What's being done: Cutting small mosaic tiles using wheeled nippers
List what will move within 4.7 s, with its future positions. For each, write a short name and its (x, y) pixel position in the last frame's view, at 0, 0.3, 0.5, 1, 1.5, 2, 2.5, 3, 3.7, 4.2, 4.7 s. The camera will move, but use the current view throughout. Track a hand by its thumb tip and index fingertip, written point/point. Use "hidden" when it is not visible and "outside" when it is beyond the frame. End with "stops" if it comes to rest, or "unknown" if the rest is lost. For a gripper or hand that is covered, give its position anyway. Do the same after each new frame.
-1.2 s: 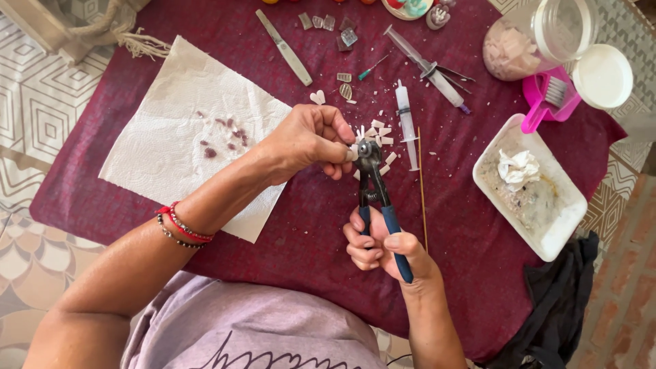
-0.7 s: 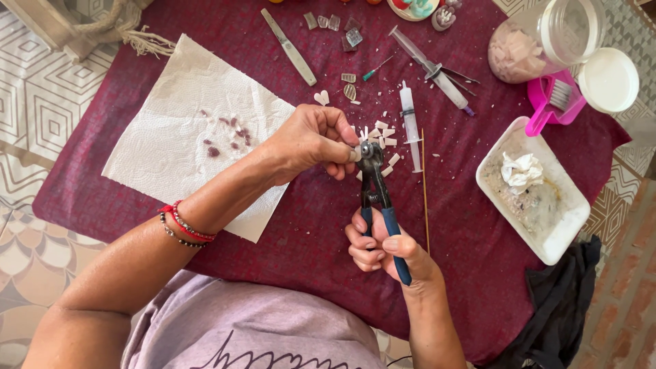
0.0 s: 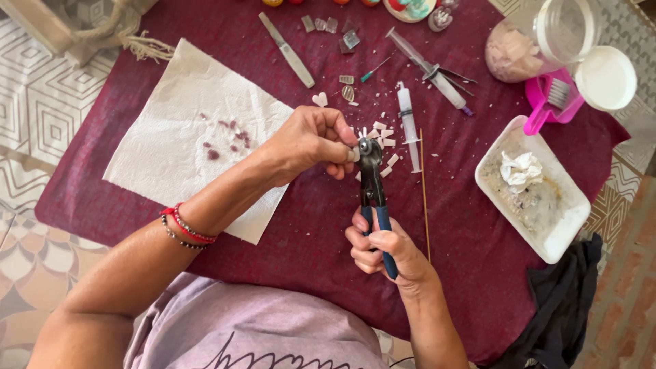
wheeled nippers with blue handles: (374, 194) (393, 189) (396, 186) (394, 188) (396, 187) (390, 189) (378, 192) stops
small pale pink mosaic tile: (355, 154) (360, 148) (362, 140) (360, 145) (358, 139) (361, 145) (358, 147) stops
left hand: (352, 157)/(357, 143) (361, 152)/(374, 136) (357, 144)/(370, 128) (356, 145)/(369, 127) (357, 145)/(364, 134) (358, 148)/(362, 141) (356, 155)/(359, 143) (355, 153)/(357, 142) (351, 151)/(355, 140) stops
right hand: (369, 240)/(360, 227) (400, 238)/(369, 219) (405, 236)/(373, 216) (402, 238)/(371, 218) (404, 238)/(372, 217) (393, 239)/(367, 218) (383, 245)/(359, 225) (379, 240)/(362, 224) (384, 239)/(362, 223) (385, 243)/(360, 226) (375, 241)/(361, 225)

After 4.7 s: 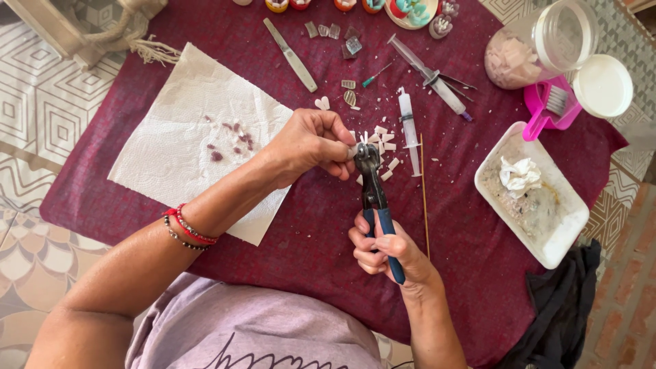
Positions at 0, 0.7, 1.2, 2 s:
right hand: (375, 244)/(360, 227) (383, 249)/(358, 229) (390, 254)/(358, 231) (383, 253)/(363, 231)

